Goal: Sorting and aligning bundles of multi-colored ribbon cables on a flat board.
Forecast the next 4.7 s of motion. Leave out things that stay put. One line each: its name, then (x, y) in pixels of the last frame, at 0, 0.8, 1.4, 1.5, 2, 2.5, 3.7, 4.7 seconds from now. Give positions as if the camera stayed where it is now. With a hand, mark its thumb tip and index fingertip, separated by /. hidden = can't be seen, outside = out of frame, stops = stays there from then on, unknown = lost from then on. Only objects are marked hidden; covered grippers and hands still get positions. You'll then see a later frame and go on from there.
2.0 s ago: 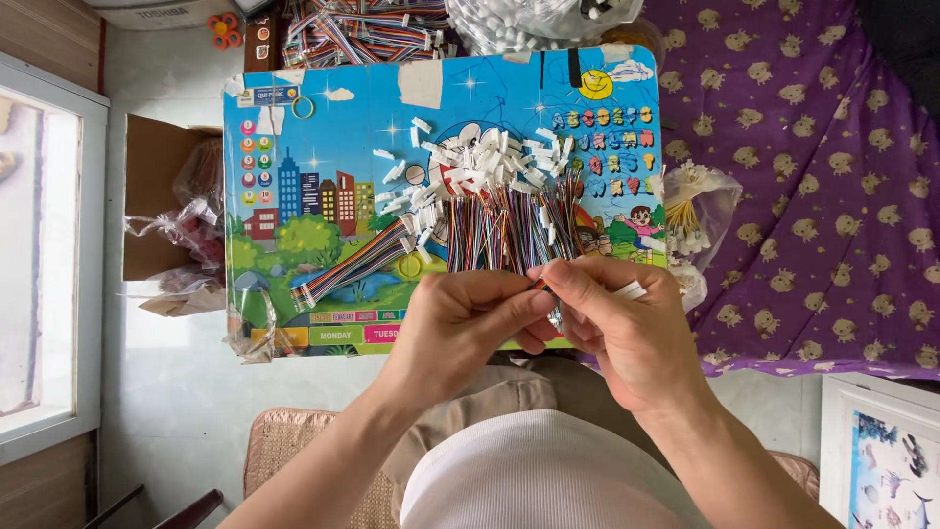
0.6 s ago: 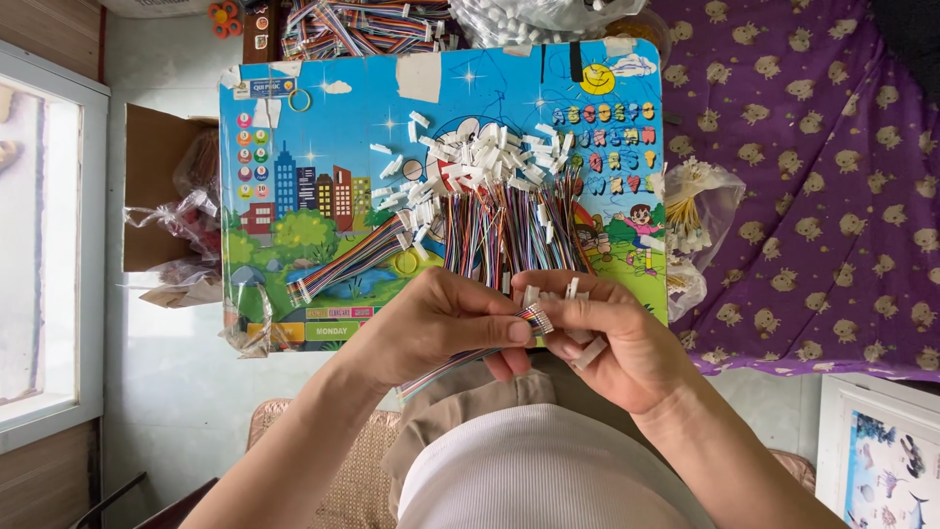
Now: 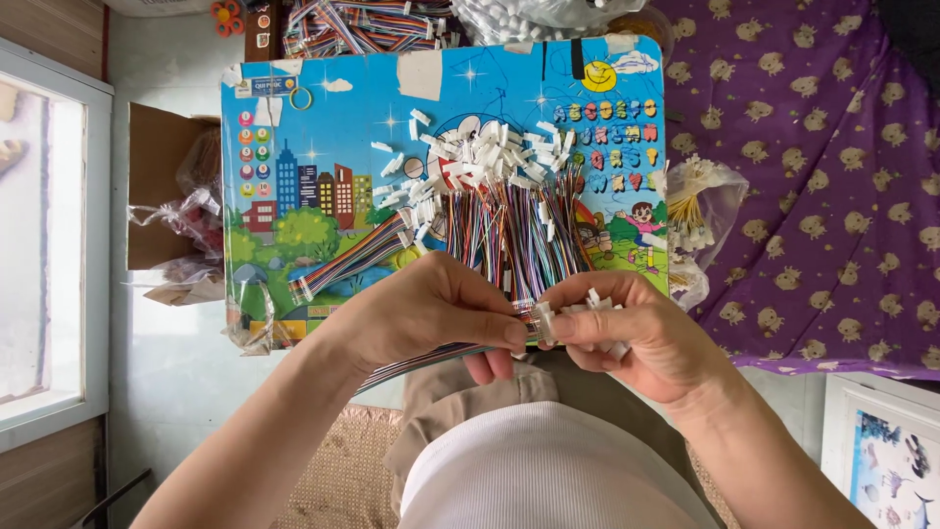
multi-colored ribbon cable: (438, 354) (436, 351) (435, 327) (438, 326) (427, 323) (428, 308) (436, 310) (464, 322)
handful of white plastic connectors: (599, 316) (593, 314) (583, 314) (583, 311) (577, 316) (580, 306) (583, 307) (573, 305)
left hand: (523, 343)/(530, 343) (515, 352)/(522, 347) (521, 329)/(523, 334) (530, 329)/(532, 346) (512, 327)/(522, 340) (507, 310)/(495, 344) (510, 315)/(493, 341) (507, 319)/(502, 340)
right hand: (552, 328)/(538, 309) (542, 334)/(534, 322) (533, 326)/(532, 311) (538, 322)/(535, 307) (527, 325)/(525, 309) (529, 315)/(525, 304) (527, 319)/(526, 307) (522, 319)/(518, 311)

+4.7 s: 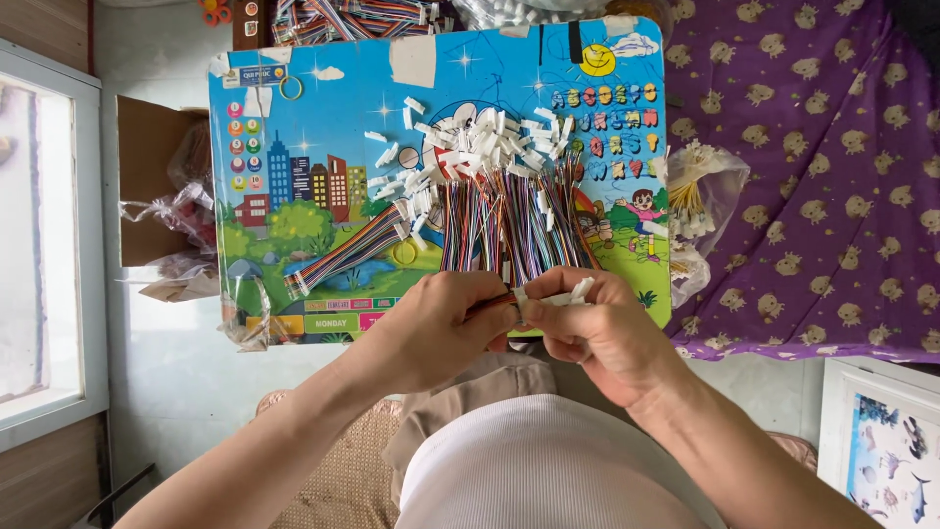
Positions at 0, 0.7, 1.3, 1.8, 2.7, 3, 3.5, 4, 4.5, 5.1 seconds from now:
multi-colored ribbon cable: (463, 314) (416, 303) (326, 226) stops
multi-colored ribbon cable: hidden hidden hidden hidden (533, 239) (526, 208) (555, 179) (523, 200) (495, 261) (513, 235)
handful of white plastic connectors: (573, 295) (556, 293) (617, 260) (621, 263) (602, 354) (578, 343) (593, 346) (588, 360) (593, 389) (592, 373)
left hand: (506, 311)/(501, 332) (479, 299)/(484, 306) (480, 300)/(477, 296) (520, 294)/(530, 293) (485, 233)/(486, 237) (556, 288)/(560, 310) (577, 283)/(578, 315) (576, 296)/(579, 322) (479, 204)/(507, 196) (535, 259)/(548, 270)
right hand: (521, 311)/(517, 302) (507, 306)/(502, 295) (604, 226)/(595, 208) (627, 225)/(609, 213) (565, 323)/(567, 346) (541, 309)/(549, 333) (554, 299)/(564, 330) (542, 318)/(559, 344) (545, 352)/(569, 382) (542, 338)/(541, 354)

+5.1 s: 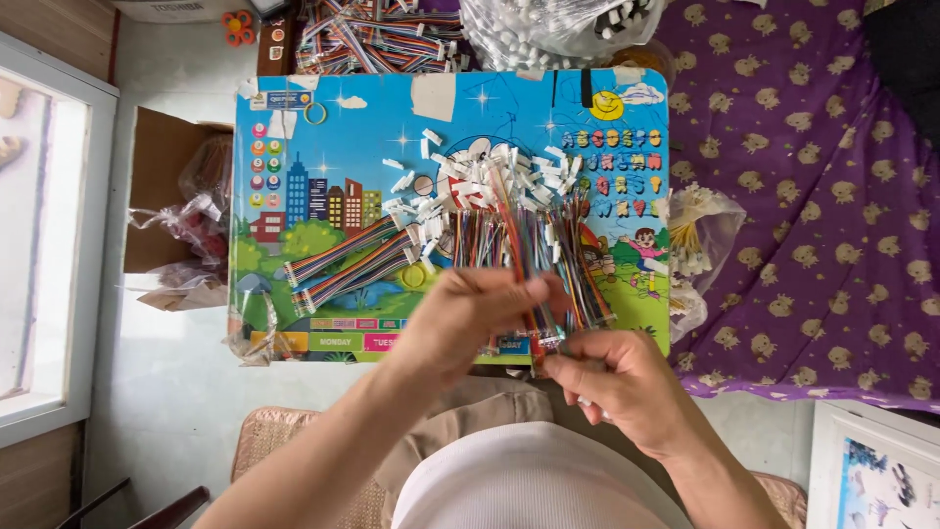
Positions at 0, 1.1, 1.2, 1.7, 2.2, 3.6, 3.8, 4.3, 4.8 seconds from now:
multi-colored ribbon cable: (521, 264) (521, 364) stops
handful of white plastic connectors: (592, 403) (619, 278) (622, 278) (622, 277) (630, 318) (614, 317) (613, 312) (612, 305) (608, 320)
left hand: (543, 289)/(554, 300) (577, 302)/(562, 325) (569, 299)/(557, 323) (586, 301)/(559, 338) (601, 315)/(575, 350) (592, 305)/(568, 344) (589, 302)/(569, 342) (592, 310)/(577, 344) (588, 312)/(583, 334)
right hand: (545, 365)/(543, 381) (564, 289)/(558, 275) (572, 291)/(561, 273) (575, 289)/(561, 274) (578, 281)/(562, 274) (579, 273)/(565, 278) (576, 271)/(566, 275) (571, 275)/(567, 283) (560, 274)/(550, 278)

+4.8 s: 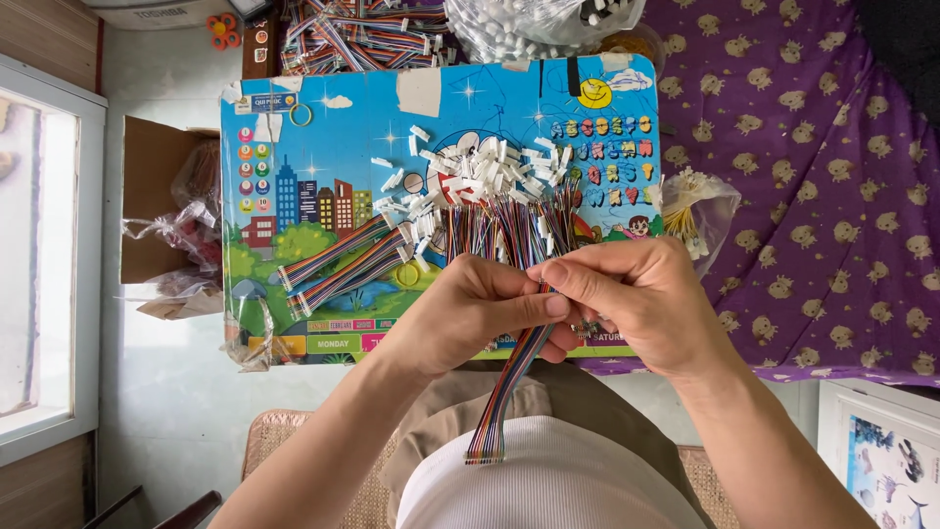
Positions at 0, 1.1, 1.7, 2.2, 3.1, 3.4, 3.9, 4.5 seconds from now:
multi-colored ribbon cable: (513, 364) (504, 354) (472, 347) (466, 344) (452, 348) (454, 346) (446, 343) (441, 328)
handful of white plastic connectors: (599, 314) (578, 289) (578, 315) (586, 327) (605, 318) (608, 318) (601, 317) (592, 319)
left hand: (577, 308)/(573, 331) (563, 309)/(571, 328) (538, 315)/(538, 334) (536, 314)/(536, 330) (537, 344)/(540, 353) (539, 343)/(542, 352) (533, 343)/(534, 347) (528, 334)/(531, 342)
right hand: (548, 270)/(539, 274) (586, 267)/(552, 240) (551, 304)/(539, 288) (552, 307)/(534, 292) (567, 332)/(554, 312) (569, 330)/(560, 309) (560, 328)/(548, 310) (543, 335)/(537, 322)

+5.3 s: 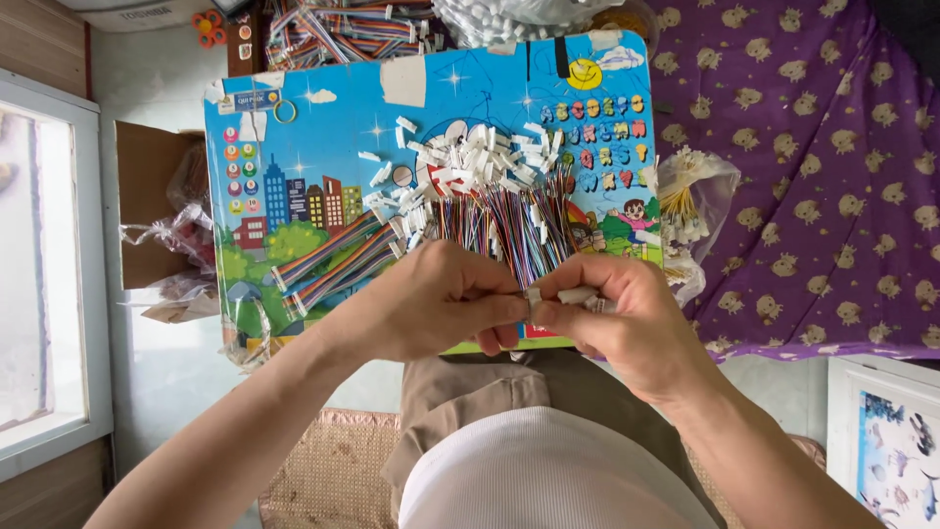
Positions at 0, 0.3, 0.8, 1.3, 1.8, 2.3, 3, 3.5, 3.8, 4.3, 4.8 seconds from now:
multi-colored ribbon cable: (433, 316) (440, 314) (439, 309) (429, 291) (435, 295) (423, 298) (426, 300) (429, 301) (427, 302) (418, 306) (411, 300)
left hand: (516, 312)/(527, 326) (510, 292)/(522, 298) (510, 278)/(490, 301) (523, 275)/(516, 294) (511, 278)/(508, 304) (512, 277)/(505, 294) (516, 284)/(515, 298) (509, 284)/(510, 315) (503, 293)/(510, 308) (509, 300)/(507, 323) (510, 293)/(495, 310)
right hand: (534, 313)/(530, 301) (540, 310)/(536, 297) (537, 300)/(533, 288) (537, 299)/(535, 287) (535, 297)/(533, 285) (541, 299)/(534, 286) (540, 302)/(534, 286) (536, 303)/(535, 289) (531, 312)/(529, 292) (529, 310)/(523, 296) (531, 294)/(528, 280)

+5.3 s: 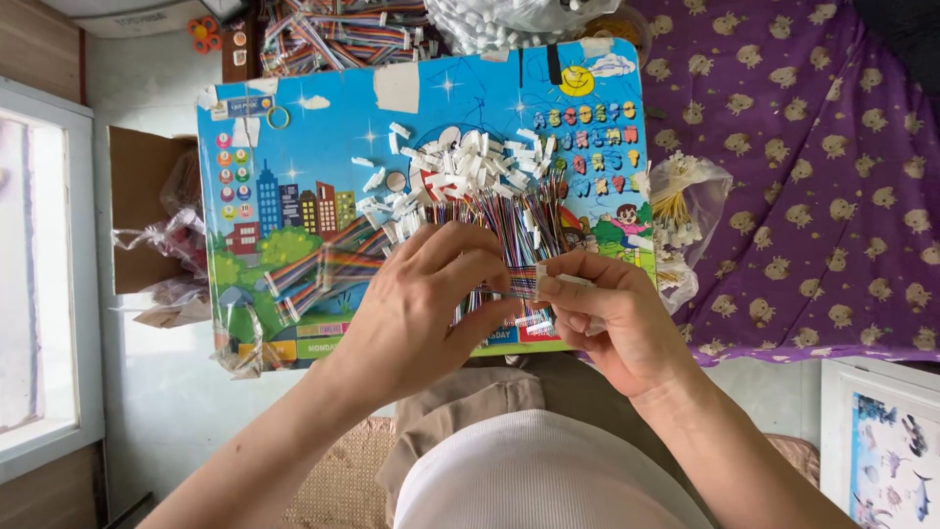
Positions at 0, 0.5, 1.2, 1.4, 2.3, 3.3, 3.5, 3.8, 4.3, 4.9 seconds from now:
multi-colored ribbon cable: (429, 276) (431, 280) (404, 263) (303, 238) stops
multi-colored ribbon cable: hidden hidden hidden hidden (445, 264) (458, 328) (488, 355) (490, 359) (474, 348) (461, 347)
handful of white plastic connectors: (582, 297) (576, 297) (561, 292) (587, 282) (515, 350) (548, 329) (557, 324) (572, 315) stops
left hand: (516, 298)/(499, 287) (506, 291)/(495, 299) (479, 276)/(474, 294) (353, 209)/(353, 222) (465, 304)/(479, 313) (474, 237)/(484, 252) (533, 306)/(493, 346) (544, 314)/(482, 357) (538, 294)/(536, 308) (517, 331)/(524, 337)
right hand: (545, 288)/(543, 277) (540, 290)/(539, 279) (523, 283)/(514, 271) (587, 238)/(570, 236) (480, 315)/(473, 341) (532, 334)/(549, 368) (523, 267)/(515, 289) (530, 279)/(519, 282) (545, 259)/(525, 259) (547, 302)/(531, 284)

